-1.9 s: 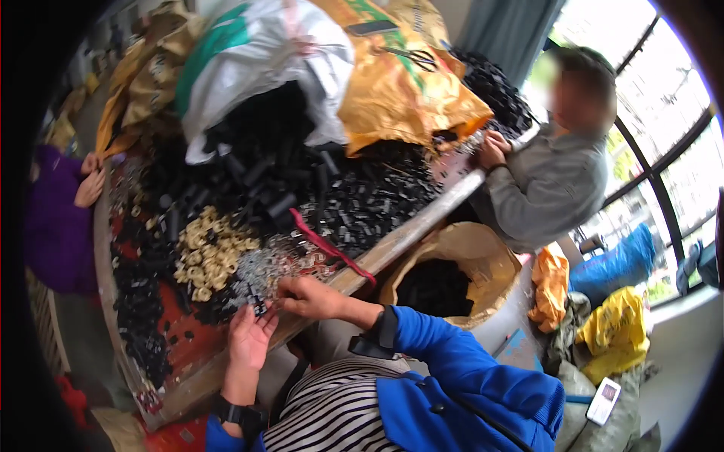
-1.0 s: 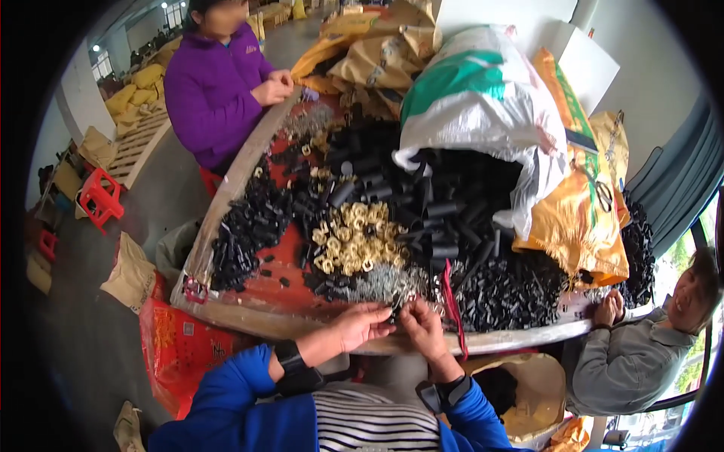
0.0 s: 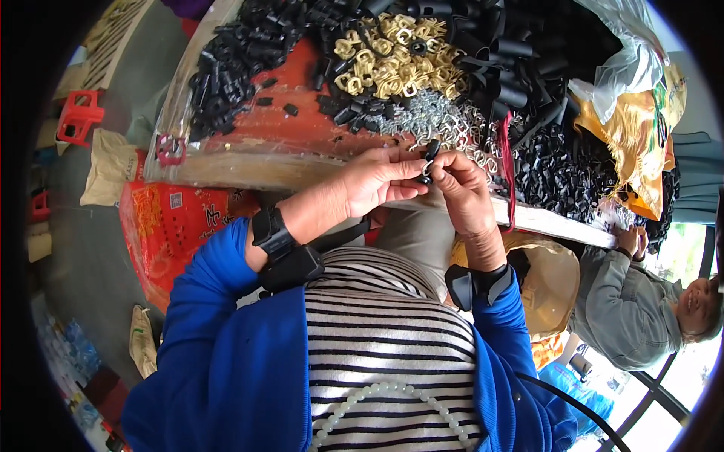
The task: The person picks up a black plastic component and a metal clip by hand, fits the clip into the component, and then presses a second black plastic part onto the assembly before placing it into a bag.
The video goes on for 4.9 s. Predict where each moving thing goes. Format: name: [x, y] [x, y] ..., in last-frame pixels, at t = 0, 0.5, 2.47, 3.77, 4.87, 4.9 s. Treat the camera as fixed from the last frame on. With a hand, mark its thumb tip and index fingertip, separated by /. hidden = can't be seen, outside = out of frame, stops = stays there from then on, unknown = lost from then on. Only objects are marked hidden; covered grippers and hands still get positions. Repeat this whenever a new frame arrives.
black plastic inner component: [429, 163] [470, 145] [454, 159] [411, 148] [421, 161] [421, 162]
silver metal clip: [428, 167] [468, 141] [454, 157] hidden [418, 170] [418, 171]
left hand: [419, 158]/[428, 161] [456, 41]/[472, 37] [321, 141]/[353, 108] [386, 146]/[402, 151] [402, 153]/[421, 159] [403, 155]/[422, 161]
right hand: [437, 167]/[434, 166] [467, 143]/[465, 146] [458, 162]/[455, 165] [424, 152]/[421, 149] [434, 168]/[437, 164] [435, 170]/[438, 165]

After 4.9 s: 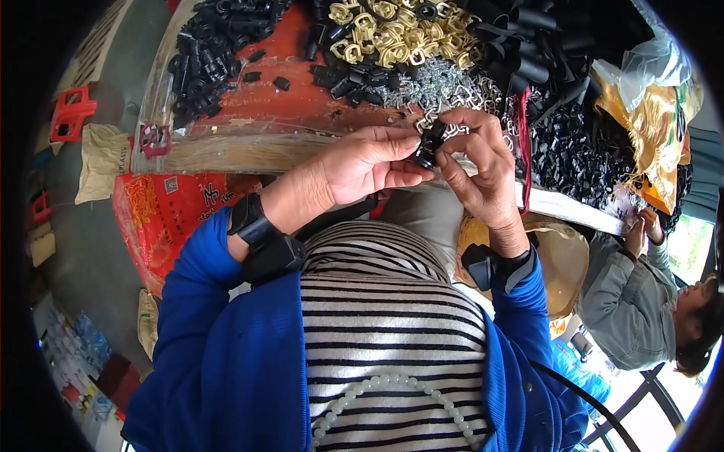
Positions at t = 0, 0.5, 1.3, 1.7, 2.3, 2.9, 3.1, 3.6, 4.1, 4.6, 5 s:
black plastic inner component: [429, 145] [429, 178] [406, 137] [395, 147] [413, 172] [377, 105] [363, 101] [374, 110] [412, 132] [417, 120] [418, 136]
silver metal clip: [425, 155] [426, 188] hidden hidden hidden hidden hidden hidden hidden hidden hidden
gold ring-shaped clip: hidden hidden hidden hidden hidden hidden hidden [407, 100] [415, 143] [426, 114] [418, 138]
left hand: [408, 137]/[429, 142] [407, 166]/[429, 172] [396, 139]/[411, 146] [387, 154]/[404, 155] [396, 187]/[416, 178] [365, 120]/[382, 113] [351, 114]/[368, 105] [362, 125]/[372, 117] [396, 139]/[411, 127] [403, 121]/[416, 120] [406, 134]/[417, 132]
right hand: [444, 154]/[448, 149] [446, 194]/[450, 189] [410, 155]/[423, 127] [401, 169]/[415, 133] [415, 203]/[412, 164] [396, 74]/[394, 56] [395, 67]/[393, 49] [403, 98]/[404, 95] [428, 138]/[422, 137] [428, 112]/[428, 116] [430, 129]/[427, 129]

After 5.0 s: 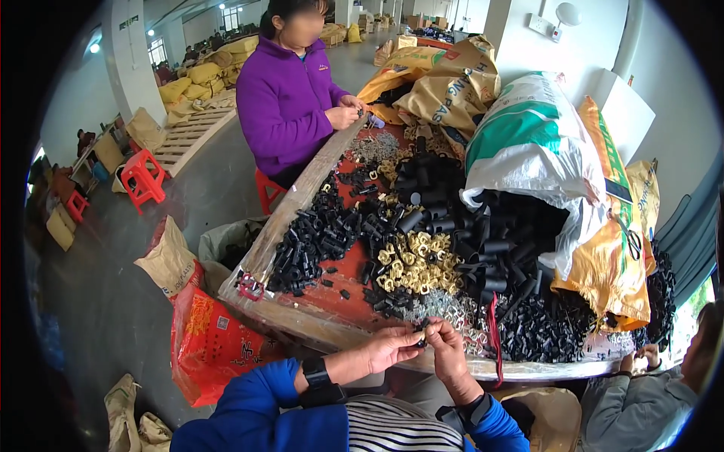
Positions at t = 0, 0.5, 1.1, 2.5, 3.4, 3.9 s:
black plastic inner component: [422, 334] [416, 341] [421, 321] [392, 311] [413, 329] [415, 328]
gold ring-shaped clip: [422, 336] [419, 339] [424, 319] [394, 310] hidden hidden
left hand: [416, 333]/[422, 333] [410, 335]/[420, 340] [417, 314]/[425, 321] [386, 307]/[396, 313] [406, 330]/[411, 332] [411, 322]/[417, 327]
right hand: [429, 330]/[427, 331] [442, 341]/[445, 333] [467, 325]/[469, 321] [411, 309]/[416, 296] [406, 343]/[420, 327] [415, 332]/[423, 319]

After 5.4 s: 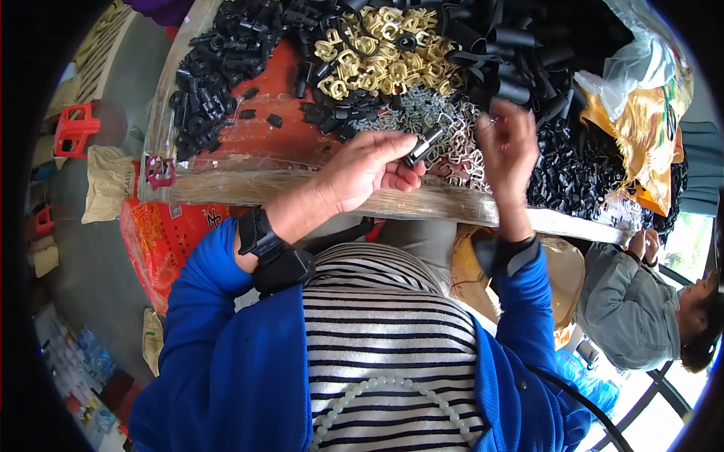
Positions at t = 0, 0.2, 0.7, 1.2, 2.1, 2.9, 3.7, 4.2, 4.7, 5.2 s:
black plastic inner component: [422, 148] [419, 141] [407, 163] [408, 181] [407, 192] [427, 167] hidden hidden hidden hidden
black tubular housing with loop: hidden hidden [529, 143] [444, 190] [437, 206] [444, 192] [538, 301] hidden hidden hidden
left hand: [409, 138]/[421, 155] [406, 134]/[418, 151] [396, 164]/[407, 159] [405, 179]/[415, 170] [412, 177]/[423, 167] [434, 187]/[440, 159] [269, 121]/[253, 92] [246, 105]/[248, 89] [243, 114]/[237, 93] [244, 124]/[241, 105]
right hand: [478, 121]/[493, 108] [496, 93]/[512, 79] [526, 150]/[542, 118] [428, 208]/[433, 164] [441, 256]/[427, 163] [456, 199]/[429, 141] [552, 264]/[553, 260] [476, 154]/[474, 144] [369, 143]/[377, 140] [385, 142]/[391, 135]

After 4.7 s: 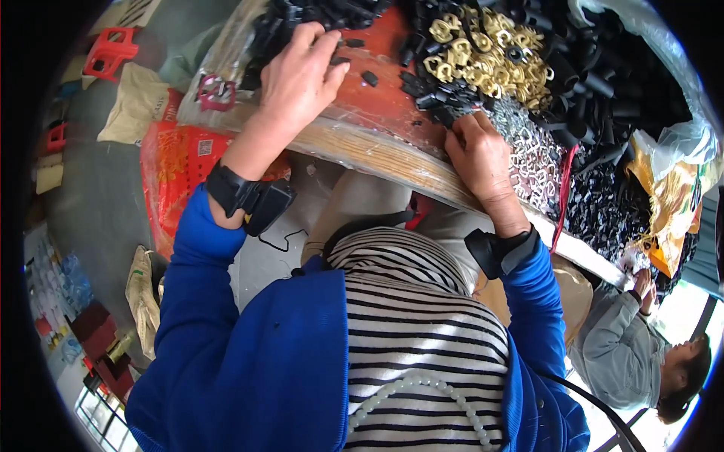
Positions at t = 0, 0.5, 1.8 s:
black plastic inner component: hidden [338, 66] [475, 151]
left hand: [340, 60]/[342, 37] [333, 72]/[337, 51] [486, 171]/[486, 163]
right hand: [453, 133]/[461, 132] [470, 136]/[478, 132] [502, 168]/[500, 161]

